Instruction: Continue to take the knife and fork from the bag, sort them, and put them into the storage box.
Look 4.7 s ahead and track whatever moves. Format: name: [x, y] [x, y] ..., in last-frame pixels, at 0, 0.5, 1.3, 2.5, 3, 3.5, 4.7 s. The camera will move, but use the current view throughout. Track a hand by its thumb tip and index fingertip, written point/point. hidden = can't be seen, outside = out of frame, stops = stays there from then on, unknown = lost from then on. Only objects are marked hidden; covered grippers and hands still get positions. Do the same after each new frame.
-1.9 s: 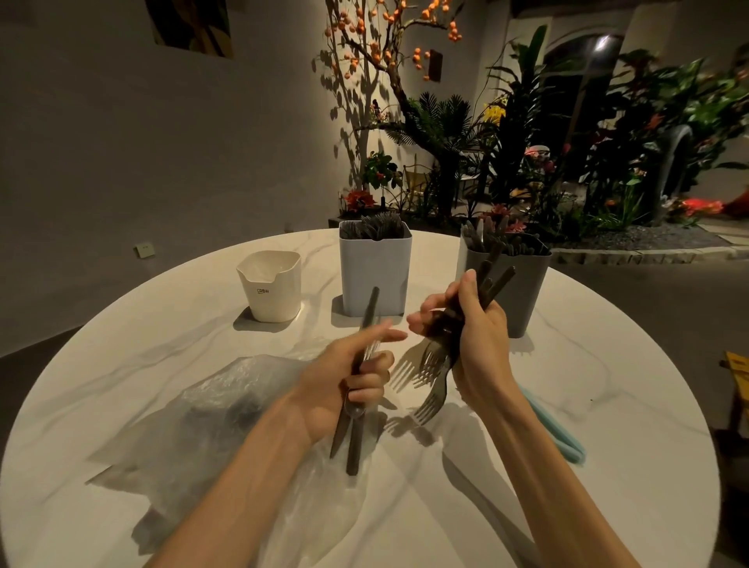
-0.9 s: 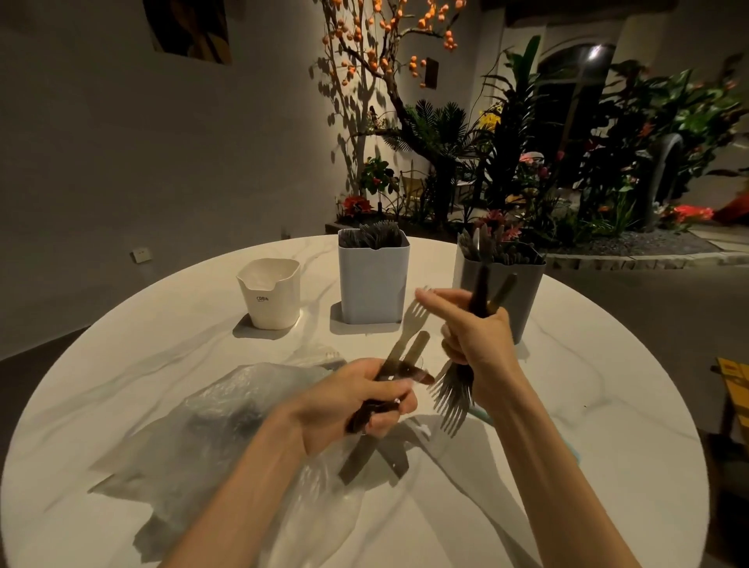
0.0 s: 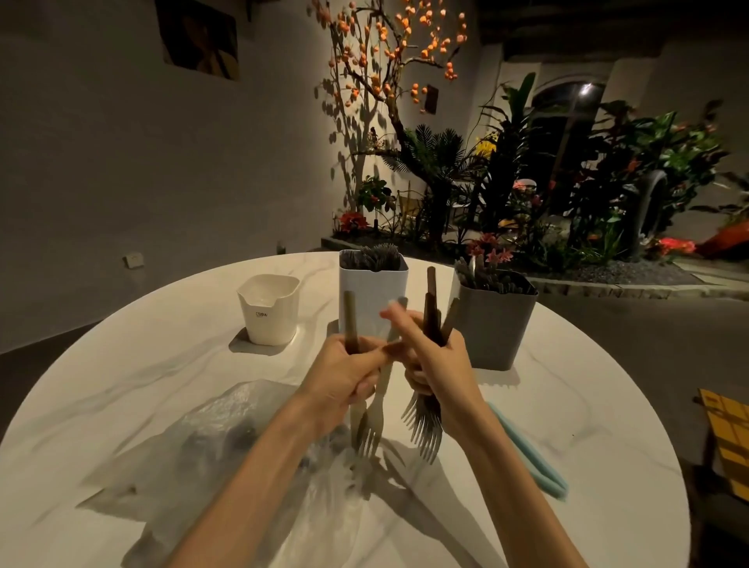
bunch of dark plastic forks: [431, 369] [440, 333] [381, 390] [430, 367] [413, 369] [399, 383] [447, 368]
dark plastic knife: [353, 369] [358, 407] [360, 415] [341, 373] [363, 378] [350, 374] [376, 392]
left hand: [397, 345]/[399, 360] [397, 355]/[408, 389] [389, 362]/[394, 368] [380, 327]/[388, 331] [434, 380]/[414, 335] [404, 350]/[395, 355] [406, 387]/[415, 403]
right hand: [391, 311]/[383, 334] [417, 292]/[399, 321] [346, 396]/[357, 377] [384, 341]/[389, 370] [372, 347]/[372, 354] [369, 359]/[370, 348] [401, 331]/[409, 341]

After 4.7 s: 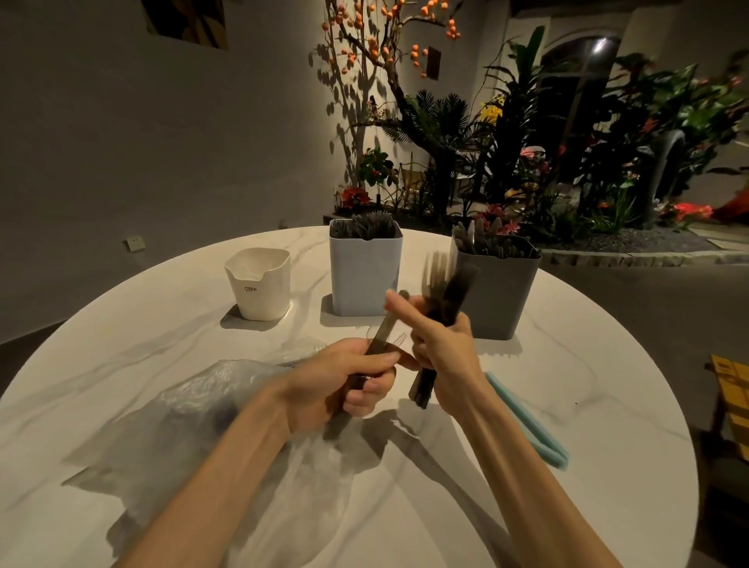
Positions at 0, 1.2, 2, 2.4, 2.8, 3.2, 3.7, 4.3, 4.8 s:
bunch of dark plastic forks: [437, 334] [421, 336] [409, 118] [382, 150] [367, 205] hidden hidden hidden hidden
dark plastic knife: [366, 363] [314, 322] [319, 246] [308, 241] [311, 253] [329, 249] [546, 125] [518, 224] [495, 226]
small clear plastic spoons: [380, 340] [295, 297] [325, 208] [311, 206] [318, 216] [341, 204] [406, 177] [441, 209] [440, 209]
left hand: [397, 357]/[408, 373] [320, 277]/[333, 320] [345, 216]/[351, 237] [329, 210]/[341, 236] [338, 223]/[346, 248] [361, 214]/[369, 239] [425, 174]/[439, 219] [451, 217]/[467, 233] [453, 219]/[463, 238]
right hand: [390, 298]/[400, 309] [397, 295]/[400, 333] [389, 126]/[398, 156] [371, 161]/[374, 186] [374, 162]/[378, 165] [317, 160]/[314, 172] [592, 38]/[579, 50] [515, 200]/[512, 201] [494, 223]/[498, 227]

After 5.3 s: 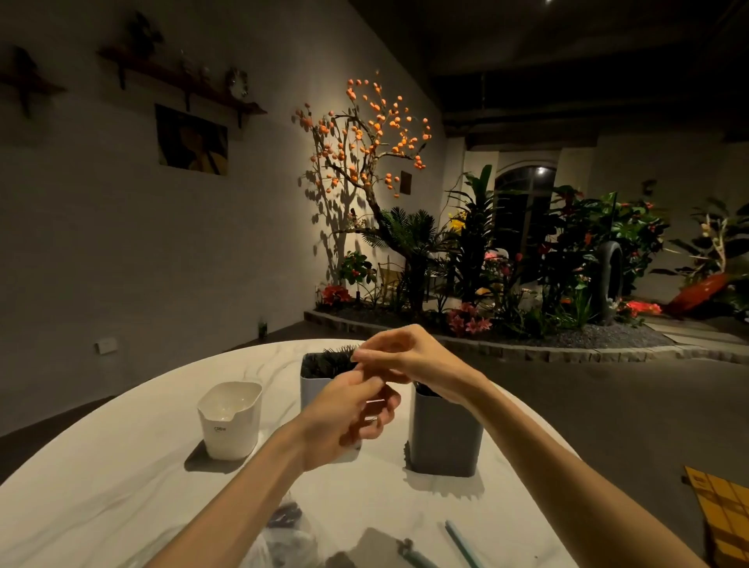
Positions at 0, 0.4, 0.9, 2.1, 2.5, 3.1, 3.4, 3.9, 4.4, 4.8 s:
small clear plastic spoons: [363, 372] [244, 346] [192, 356] [225, 398] [223, 406] hidden hidden hidden hidden hidden
translucent plastic bag: [275, 541] [275, 541] [275, 541] [275, 541] [275, 541] outside outside outside [210, 536] [203, 561]
left hand: [384, 371]/[404, 379] [259, 347]/[286, 351] [212, 357]/[228, 370] [188, 405]/[195, 393] [184, 401]/[192, 389] outside outside/[198, 541] outside/[195, 547] [84, 563]/[174, 461] outside/[142, 528]
right hand: [358, 350]/[351, 353] [311, 327]/[309, 324] [223, 368]/[226, 362] [222, 389]/[237, 386] [227, 386]/[241, 383] outside outside outside [265, 527]/[238, 470] [250, 545]/[234, 500]

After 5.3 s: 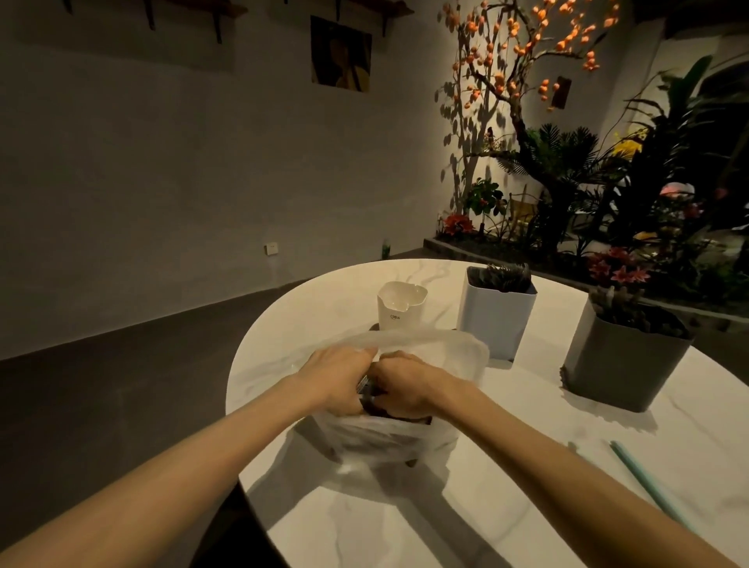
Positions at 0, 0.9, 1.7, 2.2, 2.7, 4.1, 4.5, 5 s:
translucent plastic bag: [386, 416] [380, 391] [399, 384] [402, 417] [404, 425] stops
bunch of dark plastic cutlery: [374, 398] [377, 396] [413, 354] [418, 333] [506, 299] [520, 382] [508, 383] [499, 382]
small clear plastic spoons: hidden hidden hidden hidden [516, 251] [518, 359] [519, 359] [521, 342]
left hand: [367, 402]/[376, 361] [375, 339]/[387, 341] [367, 317]/[380, 328] [370, 308]/[384, 312] [405, 270]/[422, 274] [529, 404]/[530, 419] [525, 398]/[522, 407] [520, 395]/[514, 407]
right hand: [369, 399]/[374, 393] [364, 381]/[371, 389] [393, 360]/[398, 358] [388, 338]/[384, 337] [480, 263]/[467, 272] [516, 361]/[501, 365] [528, 361]/[510, 368] [531, 355]/[522, 353]

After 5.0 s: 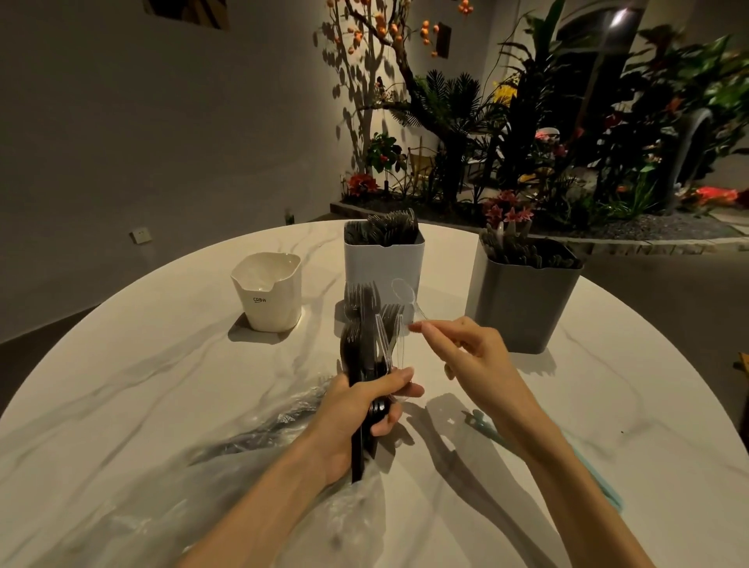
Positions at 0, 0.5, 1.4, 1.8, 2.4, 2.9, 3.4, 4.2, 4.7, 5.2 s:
bunch of dark plastic cutlery: [366, 381] [378, 396] [344, 379] [337, 371] [267, 329] [216, 327] [214, 332] [210, 328] [335, 322] [366, 365]
small clear plastic spoons: [407, 307] [402, 339] [390, 351] [369, 346] [307, 319] [271, 229] [269, 271] [263, 265] [264, 273] [264, 273]
left hand: [414, 374]/[411, 388] [433, 409]/[423, 411] [368, 335]/[384, 357] [383, 348]/[387, 363] [315, 311]/[305, 337] [243, 296]/[250, 320] [242, 305]/[229, 341] [229, 301]/[248, 311] [364, 306]/[384, 322] [404, 345]/[421, 358]
right hand: [420, 322]/[410, 321] [417, 367]/[410, 335] [415, 361]/[402, 354] [383, 384]/[374, 394] [308, 337]/[300, 341] [261, 241]/[269, 245] [275, 259]/[283, 254] [274, 250]/[269, 248] [344, 264]/[328, 283] [454, 286]/[434, 310]

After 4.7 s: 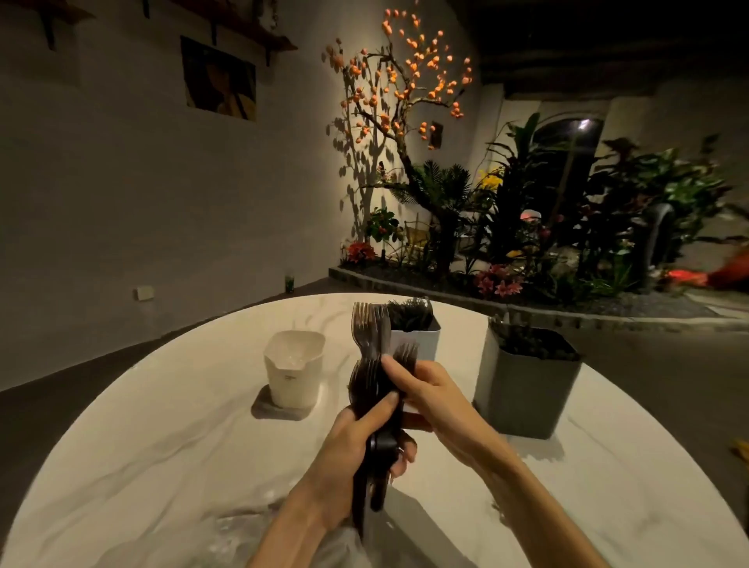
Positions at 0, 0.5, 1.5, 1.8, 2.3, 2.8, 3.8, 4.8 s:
bunch of dark plastic cutlery: [374, 410] [398, 452] [375, 453] [376, 448] [356, 441] [395, 466] [420, 496] [404, 462]
bunch of dark plastic forks: hidden [495, 449] [493, 456] [467, 472] [495, 460] [460, 458] [490, 453] [516, 444]
left hand: [404, 396]/[417, 411] [435, 433]/[448, 445] [400, 426]/[410, 424] [420, 424]/[411, 419] [397, 416]/[399, 430] [423, 473]/[426, 479] [460, 465]/[472, 489] [417, 427]/[441, 437]
right hand: [385, 357]/[367, 372] [476, 377]/[457, 398] [482, 388]/[461, 395] [461, 399]/[440, 403] [445, 401]/[446, 408] [403, 446]/[418, 448] [466, 398]/[455, 405] [505, 377]/[507, 410]

